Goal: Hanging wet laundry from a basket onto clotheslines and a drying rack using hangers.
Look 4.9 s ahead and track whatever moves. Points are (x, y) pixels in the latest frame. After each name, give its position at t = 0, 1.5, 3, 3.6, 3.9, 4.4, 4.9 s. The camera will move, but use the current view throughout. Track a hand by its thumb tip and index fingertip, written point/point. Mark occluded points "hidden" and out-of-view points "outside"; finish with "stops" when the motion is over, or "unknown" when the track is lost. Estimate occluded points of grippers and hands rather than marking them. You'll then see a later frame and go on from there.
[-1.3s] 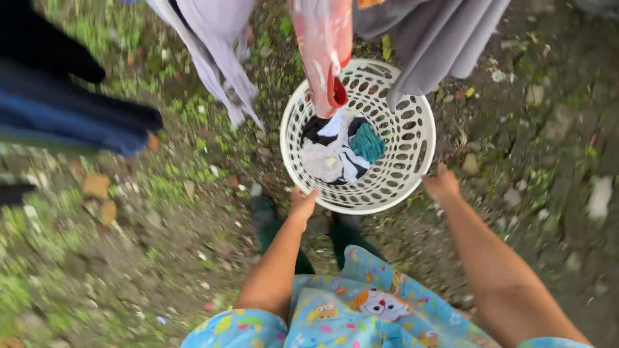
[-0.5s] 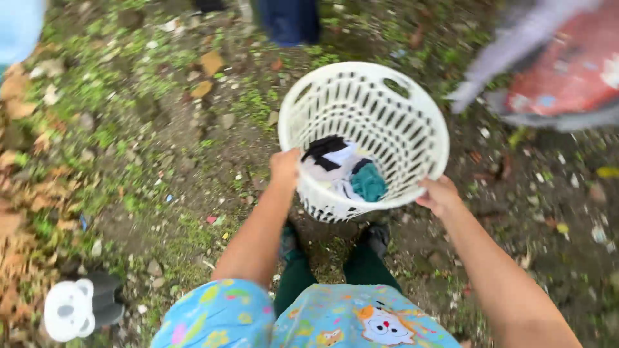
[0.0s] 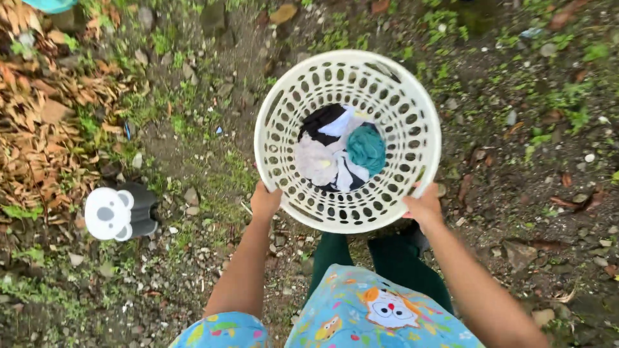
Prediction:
white laundry basket: (347, 142) (345, 172) stops
teal T-shirt: (366, 148) (438, 130) hidden hidden hidden hidden hidden
left hand: (280, 189)/(270, 184) (359, 168)/(351, 150) unknown
right hand: (404, 199)/(420, 181) (550, 111)/(540, 86) unknown

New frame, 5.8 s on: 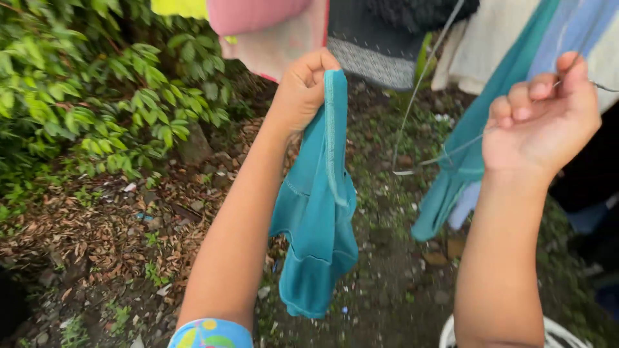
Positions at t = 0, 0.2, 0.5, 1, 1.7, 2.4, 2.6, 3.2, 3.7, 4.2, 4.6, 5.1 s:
teal T-shirt: (317, 208) (335, 227) (394, 256) (484, 232) (571, 218) (529, 59) (397, 182) stops
navy and white striped T-shirt: hidden hidden outside outside outside outside outside outside outside outside outside (469, 336)
thin wire hanger: (464, 116) (440, 147) (451, 169) outside outside outside outside hidden hidden hidden hidden hidden
left hand: (341, 73)/(337, 78) (370, 130)/(355, 124) (389, 166)/(343, 148) (514, 205)/(454, 164) (502, 101)/(513, 43) (494, 173)/(494, 146) (508, 221)/(525, 191) (409, 300)/(409, 284) outside outside outside/(424, 338) (415, 276)/(406, 276)
right hand: (582, 67)/(560, 69) (538, 120)/(525, 116) (489, 225)/(480, 224) outside outside outside outside outside outside outside outside outside

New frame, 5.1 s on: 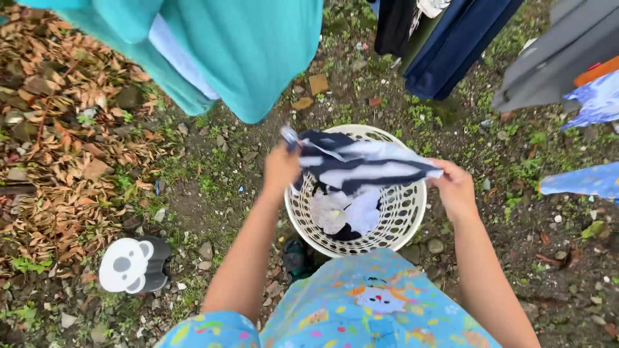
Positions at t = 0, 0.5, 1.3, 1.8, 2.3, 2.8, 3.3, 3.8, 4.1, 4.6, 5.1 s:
navy and white striped T-shirt: (360, 163) (402, 118) (342, 168) (231, 154) (124, 137) outside hidden hidden outside outside outside
left hand: (301, 142)/(295, 145) (287, 80)/(280, 41) (312, 160)/(305, 126) (169, 151)/(151, 138) outside unknown
right hand: (428, 172)/(425, 160) (434, 114)/(457, 87) (349, 136)/(351, 126) (209, 40)/(193, 45) outside unknown

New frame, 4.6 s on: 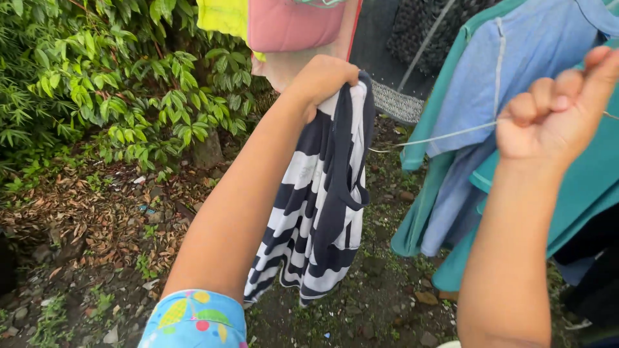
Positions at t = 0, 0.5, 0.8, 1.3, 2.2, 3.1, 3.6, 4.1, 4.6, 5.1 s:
navy and white striped T-shirt: (319, 193) (365, 197) (397, 201) (507, 236) outside (484, 202) stops
thin wire hanger: (455, 121) (441, 107) (497, 116) outside outside hidden hidden hidden hidden hidden
left hand: (355, 80)/(356, 85) (355, 68)/(357, 73) (374, 78)/(371, 81) (526, 93)/(540, 74) (470, 72)/(490, 38) (308, 200)/(310, 174) outside/(369, 329) outside outside (482, 340)/(496, 344)
right hand: (607, 64)/(577, 73) (479, 116)/(500, 106) (537, 97)/(567, 72) outside outside (329, 216)/(330, 196) outside outside outside outside

